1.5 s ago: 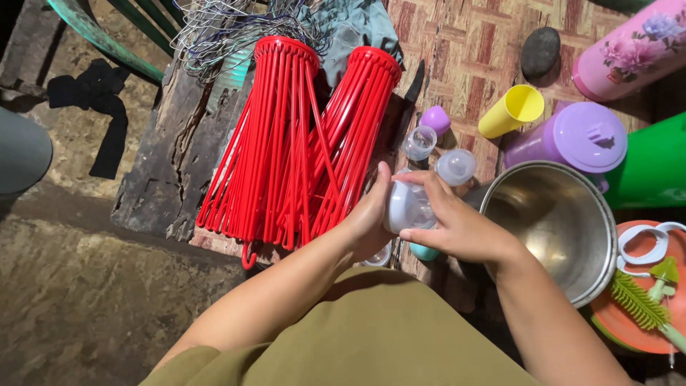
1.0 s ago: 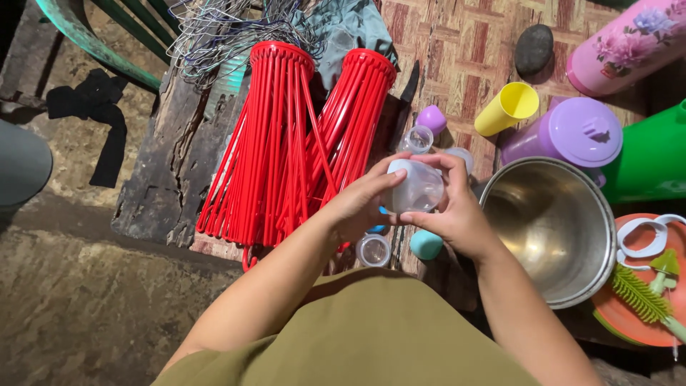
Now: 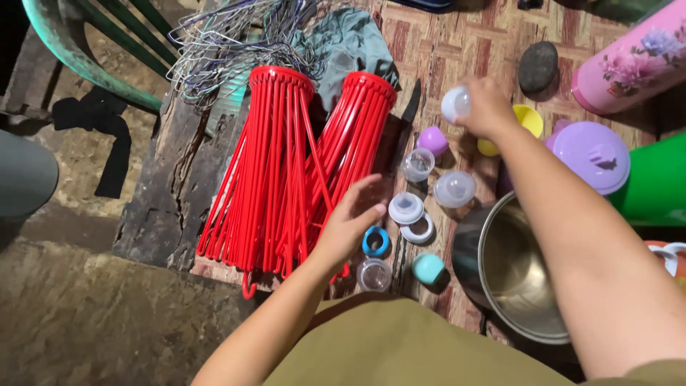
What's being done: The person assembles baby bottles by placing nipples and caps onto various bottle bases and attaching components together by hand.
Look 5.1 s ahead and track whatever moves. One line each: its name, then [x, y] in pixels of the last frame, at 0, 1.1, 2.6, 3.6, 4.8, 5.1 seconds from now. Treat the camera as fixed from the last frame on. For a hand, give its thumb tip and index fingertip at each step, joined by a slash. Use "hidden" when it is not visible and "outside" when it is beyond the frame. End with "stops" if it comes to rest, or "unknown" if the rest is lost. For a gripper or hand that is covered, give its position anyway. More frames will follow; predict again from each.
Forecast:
white bottle collar with clear dome cap: [459, 104] [462, 132] stops
clear silicone nipple: [405, 205] [410, 201] [327, 218] [394, 257] [385, 289] [406, 273]
blue bottle collar ring: [375, 241] [375, 241] [365, 252] [386, 239] [381, 257] [390, 244]
left hand: [383, 210]/[380, 177] [381, 211]/[387, 200] [315, 187]/[351, 189] [384, 221]/[402, 205] [371, 221]/[393, 233] [383, 232]/[392, 217]
right hand: [455, 123]/[464, 85] [413, 192]/[410, 183] [377, 250]/[370, 246] [388, 246]/[408, 236] [414, 263]/[394, 247] [395, 245]/[399, 218]

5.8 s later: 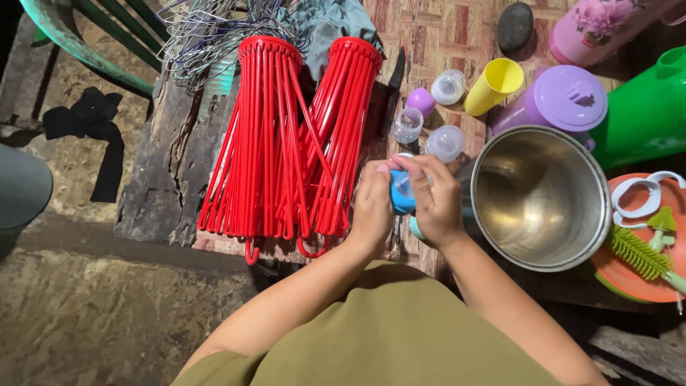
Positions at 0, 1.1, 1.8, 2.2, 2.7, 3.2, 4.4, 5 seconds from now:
clear silicone nipple: [405, 187] [410, 179] [410, 180] [377, 157] [384, 185] hidden hidden hidden
blue bottle collar ring: [401, 192] [399, 189] [403, 196] [373, 167] [371, 186] [369, 210] [351, 173] [343, 146]
teal bottle cap: [416, 227] [416, 227] [416, 227] [426, 226] [445, 194] [385, 208] [346, 153] [325, 128]
clear baby bottle with colorful print: [407, 125] [407, 125] [407, 125] [407, 125] [407, 125] [407, 125] [401, 134] [431, 132]
left hand: [379, 169]/[396, 172] [378, 169]/[392, 169] [387, 165]/[408, 168] [358, 134]/[379, 142] [347, 147]/[389, 158] [364, 175]/[395, 178] [326, 154]/[367, 169] [316, 138]/[347, 140]
right hand: [414, 167]/[399, 159] [407, 172]/[393, 158] [411, 167]/[388, 167] [417, 218]/[418, 195] [433, 211]/[449, 177] [377, 230]/[392, 183] [408, 144]/[406, 112] [458, 121]/[435, 98]

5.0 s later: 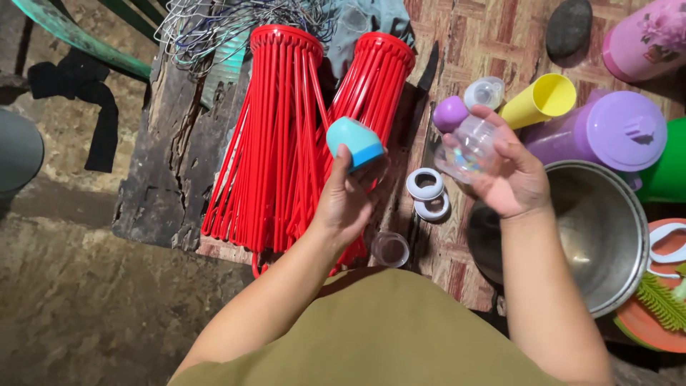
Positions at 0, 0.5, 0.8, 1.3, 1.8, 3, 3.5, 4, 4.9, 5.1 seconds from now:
blue bottle collar ring: [368, 157] [382, 171] [388, 181] [394, 192] [404, 185] hidden hidden hidden hidden hidden
teal bottle cap: [350, 139] [365, 165] [370, 179] [379, 197] [391, 193] [442, 125] stops
clear baby bottle with colorful print: [467, 150] [440, 188] [415, 203] [414, 216] [427, 203] hidden [426, 141] stops
clear dome bottle cap: [478, 159] [478, 159] [478, 159] [478, 159] [478, 159] [478, 159] [481, 162] [469, 163] [464, 226] [451, 229]
white bottle collar ring: [424, 183] [424, 183] [424, 183] [424, 183] [424, 183] [424, 183] [440, 181] [441, 178] [448, 244] [455, 259]
left hand: [340, 149]/[371, 147] [363, 162]/[385, 161] [367, 171]/[394, 173] [380, 183]/[395, 182] [393, 179]/[399, 169] [433, 147]/[417, 113] [437, 195]/[407, 161] [437, 185]/[413, 165] [402, 162]/[450, 171] [411, 161]/[454, 174]
right hand: [504, 147]/[477, 113] [423, 209]/[458, 164] [403, 229]/[433, 190] [406, 239]/[423, 201] [410, 231]/[440, 183] [551, 185]/[544, 173] [479, 162]/[486, 130] [474, 173]/[473, 142] [446, 252]/[447, 194] [437, 257]/[440, 201]

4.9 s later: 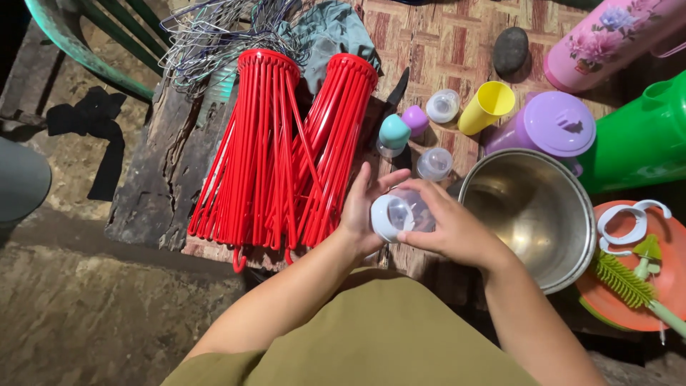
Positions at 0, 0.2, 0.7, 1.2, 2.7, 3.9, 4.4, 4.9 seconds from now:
clear dome bottle cap: [413, 211] [404, 217] [404, 220] [406, 216] [313, 160] [327, 145] [387, 186] [422, 202]
white bottle collar ring: [389, 218] [387, 220] [385, 223] [387, 221] [305, 176] [320, 161] [399, 197] [408, 204]
clear silicone nipple: [435, 162] [435, 162] [435, 162] [435, 162] [402, 207] [403, 204] hidden hidden
left hand: [364, 164]/[408, 173] [370, 163]/[411, 174] [373, 169]/[413, 180] [382, 176]/[410, 178] [275, 151]/[325, 157] [283, 138]/[336, 143] [395, 194]/[387, 171] [417, 222]/[424, 183]
right hand: [401, 239]/[400, 187] [392, 244]/[394, 194] [389, 249]/[391, 193] [390, 244]/[405, 177] [404, 219]/[402, 184] [395, 224]/[403, 181] [444, 168]/[429, 164] [494, 155]/[492, 143]

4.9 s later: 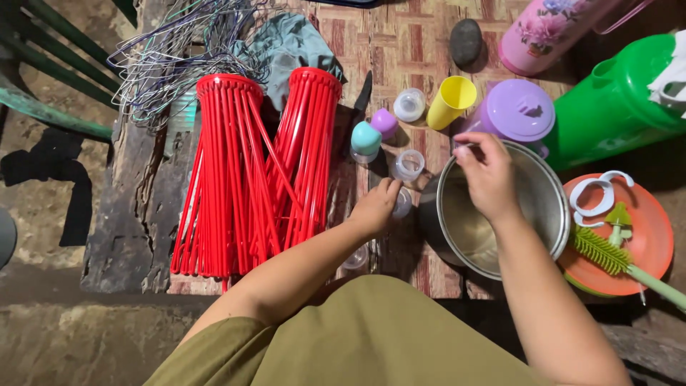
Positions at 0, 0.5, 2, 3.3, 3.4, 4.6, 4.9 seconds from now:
purple capped bottle top: [383, 123] [383, 123] [379, 126] [429, 198] [426, 207] [399, 148] [404, 151]
short clear baby bottle: [407, 166] [402, 175] [334, 176] [386, 209] [381, 212] [396, 161] [396, 170]
left hand: [397, 222]/[399, 182] [391, 214]/[375, 156] [302, 166]/[348, 186] [361, 173]/[391, 221] [362, 173]/[388, 220] [368, 183]/[346, 139] [348, 182]/[328, 146]
right hand: [461, 150]/[458, 139] [413, 181]/[406, 159] [391, 140]/[379, 121] [426, 213]/[408, 167] [424, 223]/[405, 176] [403, 163]/[399, 132] [387, 142]/[394, 109]

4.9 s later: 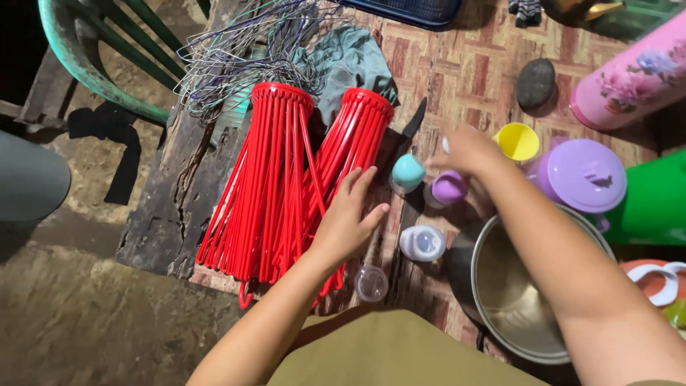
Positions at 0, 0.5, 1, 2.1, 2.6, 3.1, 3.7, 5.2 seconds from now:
white bottle collar with clear dome cap: [447, 145] [455, 139] [462, 192] [477, 308] [493, 308] [442, 283] [442, 273] [408, 206]
wide clear baby bottle: [371, 283] [371, 283] [374, 288] [405, 253] [395, 246] [382, 233] [385, 225] [398, 229]
left hand: [386, 208]/[372, 167] [373, 207]/[363, 179] [375, 262]/[380, 231] [400, 260]/[400, 225] [368, 218]/[404, 226] [360, 197]/[402, 223] [369, 191]/[402, 213] [392, 229]/[411, 205]
right hand: [431, 167]/[444, 133] [455, 147]/[457, 124] [456, 206]/[462, 156] [497, 250]/[437, 212] [497, 281]/[488, 207] [456, 271]/[451, 209] [449, 269]/[445, 218] [488, 170]/[467, 145]

